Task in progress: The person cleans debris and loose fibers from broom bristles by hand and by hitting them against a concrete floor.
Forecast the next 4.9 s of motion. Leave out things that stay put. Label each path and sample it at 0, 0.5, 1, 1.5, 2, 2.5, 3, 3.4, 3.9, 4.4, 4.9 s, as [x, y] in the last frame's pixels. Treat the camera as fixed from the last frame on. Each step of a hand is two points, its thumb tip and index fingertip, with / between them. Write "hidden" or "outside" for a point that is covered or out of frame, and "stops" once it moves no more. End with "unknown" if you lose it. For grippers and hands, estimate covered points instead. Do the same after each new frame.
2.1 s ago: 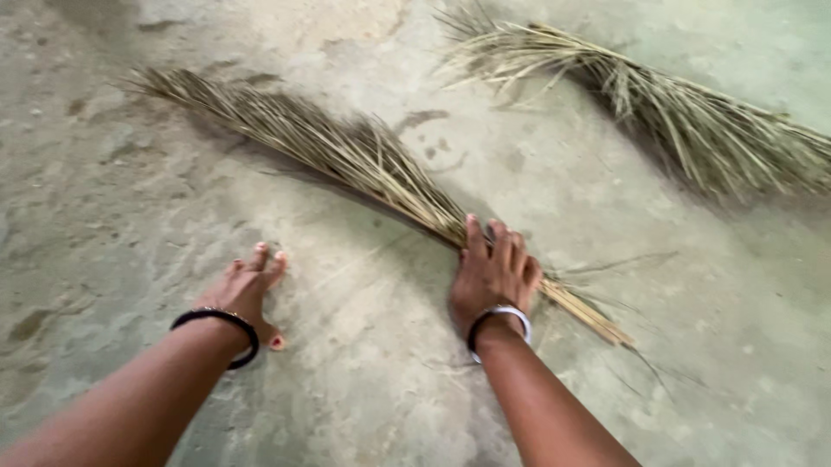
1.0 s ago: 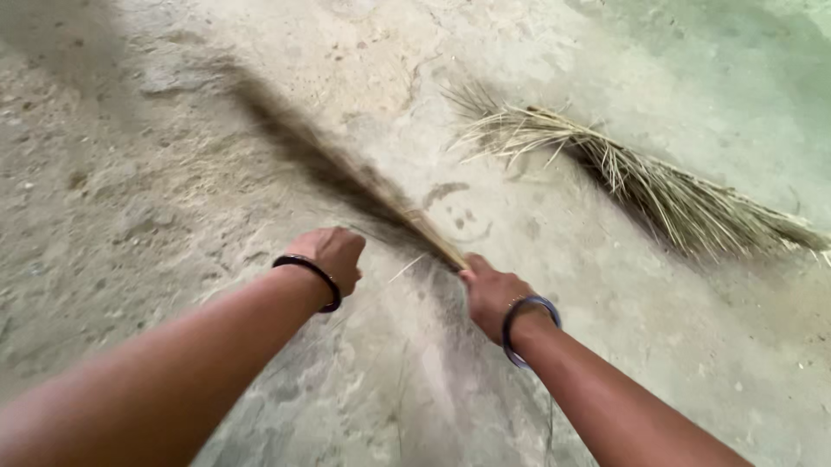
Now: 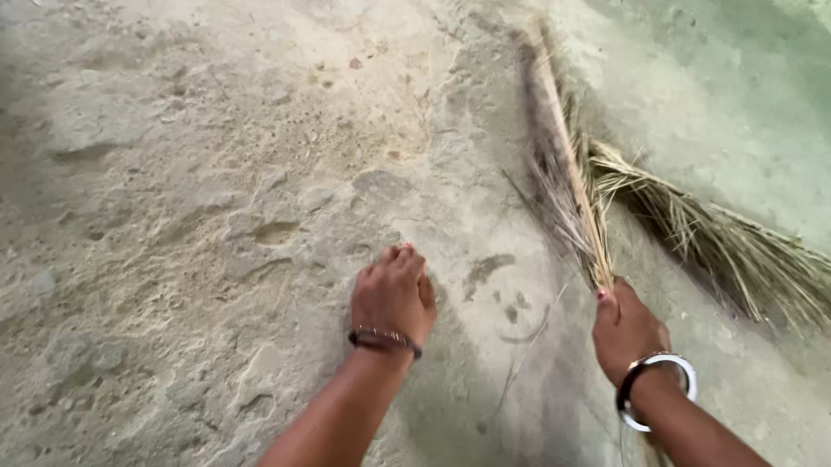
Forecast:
long narrow palm frond broom: [574, 195] [479, 180] [504, 215] [504, 215] [504, 215] [457, 220] [385, 133] [367, 84] [287, 69] [188, 162] [188, 162]
short bushy palm frond broom: [701, 233] [701, 233] [681, 233] [721, 245] [632, 231] [550, 246] [521, 238] [350, 282] [658, 250] [531, 202] [642, 245]
left hand: [423, 274]/[421, 261] [405, 259]/[390, 227] [404, 262]/[384, 226] [410, 258]/[389, 223] [416, 261]/[402, 219] [500, 295]/[447, 266] [392, 218]/[367, 181] [350, 193]/[323, 154] [273, 216]/[234, 173] [314, 252]/[289, 192] [361, 281]/[375, 214]
right hand: [598, 291]/[601, 273] [525, 284]/[538, 249] [677, 261]/[705, 209] [741, 278]/[725, 251] [647, 343]/[680, 339] [519, 322]/[516, 323] [552, 312]/[551, 323] [410, 345]/[427, 290] [553, 277]/[585, 266] [492, 233]/[500, 230] [601, 282]/[601, 283]

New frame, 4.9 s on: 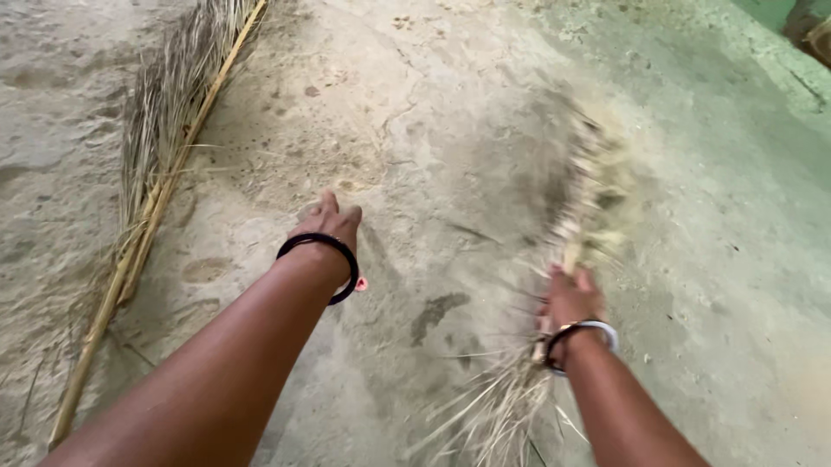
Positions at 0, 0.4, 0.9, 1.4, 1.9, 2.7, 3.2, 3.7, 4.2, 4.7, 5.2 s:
short bushy palm frond broom: [580, 221] [505, 211] [478, 252] [648, 286] [713, 321] [652, 361] [697, 374] outside outside outside outside
left hand: [347, 268]/[358, 211] [398, 275]/[424, 233] [410, 268]/[400, 248] [428, 279]/[426, 264] [479, 310]/[478, 301] [627, 304]/[626, 309] [661, 348]/[651, 351] [654, 355]/[644, 357] [684, 424]/[666, 421] outside outside
right hand: [556, 265]/[558, 267] [533, 306]/[553, 288] [535, 360]/[541, 343] [639, 366]/[632, 374] [709, 377]/[713, 395] outside outside outside outside outside outside

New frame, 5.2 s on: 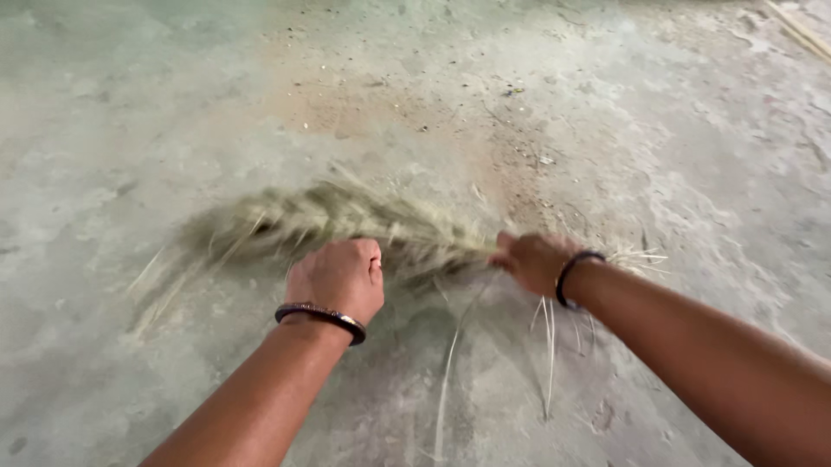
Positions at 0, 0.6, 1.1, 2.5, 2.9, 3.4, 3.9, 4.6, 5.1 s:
short bushy palm frond broom: [383, 231] [389, 227] [275, 172] [646, 232] [645, 345] [710, 354] [637, 275] [743, 370] [624, 238]
left hand: [371, 266]/[367, 274] [344, 257]/[340, 272] [249, 252]/[258, 260] [449, 267]/[459, 273] [479, 273]/[475, 272] [511, 292]/[514, 284] [507, 286]/[501, 278] [564, 341]/[558, 327] [587, 292]/[552, 288]
right hand: [491, 262]/[509, 261] [466, 268]/[473, 264] [372, 232]/[382, 229] [638, 318]/[595, 329] [573, 356]/[541, 356] [649, 376]/[607, 375] [623, 316]/[593, 336] [686, 400]/[648, 397] [586, 293]/[549, 288]

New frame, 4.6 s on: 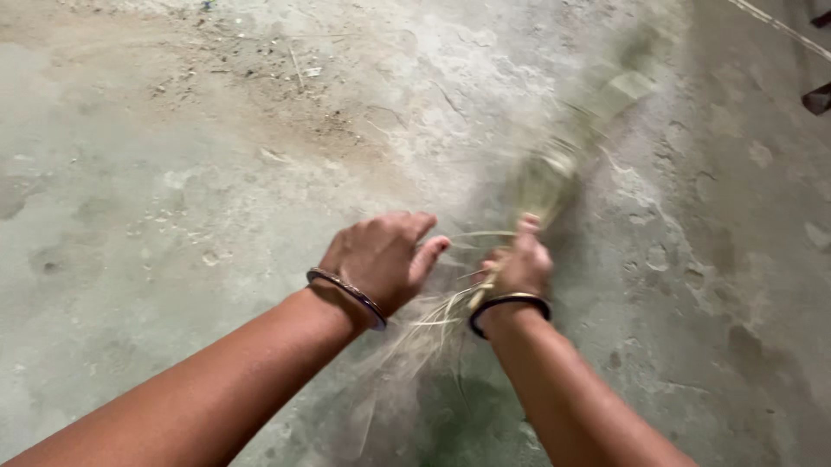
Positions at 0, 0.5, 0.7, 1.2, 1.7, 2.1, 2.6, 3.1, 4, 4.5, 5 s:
short bushy palm frond broom: [558, 169] [424, 107] [518, 101] [526, 146] [386, 84] [514, 208] [390, 96] [449, 83] [549, 95] [510, 110] [476, 83]
left hand: [443, 240]/[427, 230] [436, 182]/[400, 197] [487, 169]/[459, 180] [479, 204]/[462, 208] [362, 189]/[335, 156] [407, 266]/[385, 267] [355, 189]/[335, 188] [411, 165]/[396, 160] [507, 158]/[502, 153] [494, 173]/[490, 168] [444, 131]/[446, 125]
right hand: [538, 217]/[511, 232] [422, 179]/[390, 195] [489, 156]/[462, 173] [463, 195]/[440, 210] [367, 195]/[357, 193] [463, 75]/[464, 62] [435, 128]/[433, 123] [453, 154]/[457, 170] [553, 152]/[545, 162] [497, 172]/[494, 165] [421, 143]/[446, 135]

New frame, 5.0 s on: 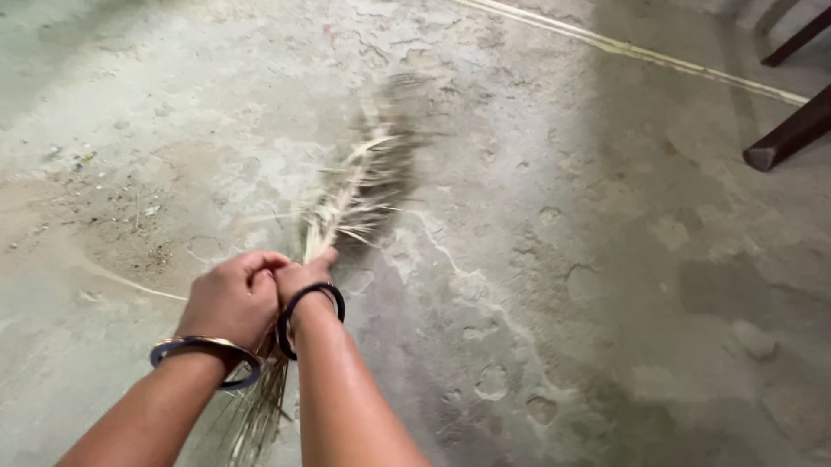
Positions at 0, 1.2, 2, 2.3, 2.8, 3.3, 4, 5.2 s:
short bushy palm frond broom: [351, 195] [483, 198] [470, 150] [569, 197] [535, 139] [440, 127] [484, 111] [666, 106]
left hand: [270, 273]/[286, 261] [412, 202]/[420, 195] [415, 216]/[403, 197] [397, 208]/[402, 210] [414, 212]/[418, 215] [398, 211]/[402, 196] [462, 148]/[451, 135] [495, 146]/[485, 133]
right hand: [287, 271]/[333, 250] [449, 239]/[477, 221] [495, 227]/[504, 197] [530, 240]/[559, 227] [535, 204]/[561, 185] [504, 188]/[505, 181] [506, 163]/[512, 161] [645, 149]/[658, 153]

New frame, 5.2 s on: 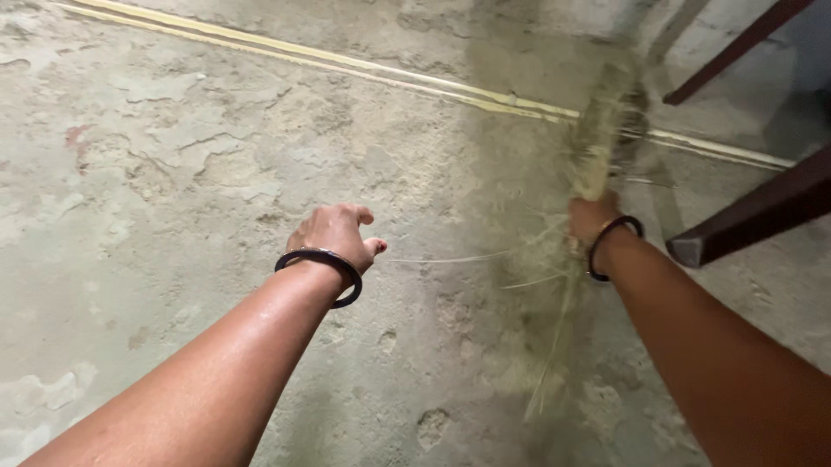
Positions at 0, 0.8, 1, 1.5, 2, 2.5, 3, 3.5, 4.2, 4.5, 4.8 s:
short bushy palm frond broom: [597, 149] [359, 128] [209, 161] [196, 165] [247, 134] [270, 221] outside outside outside outside outside
left hand: [384, 246]/[369, 219] [191, 263]/[177, 239] [129, 280]/[114, 251] [106, 298]/[89, 275] [34, 312]/[17, 280] outside outside outside outside outside outside
right hand: [577, 207]/[591, 205] [359, 202]/[367, 207] [281, 229]/[289, 225] [257, 257]/[256, 243] [281, 225]/[297, 214] [247, 304]/[263, 298] outside outside outside outside outside

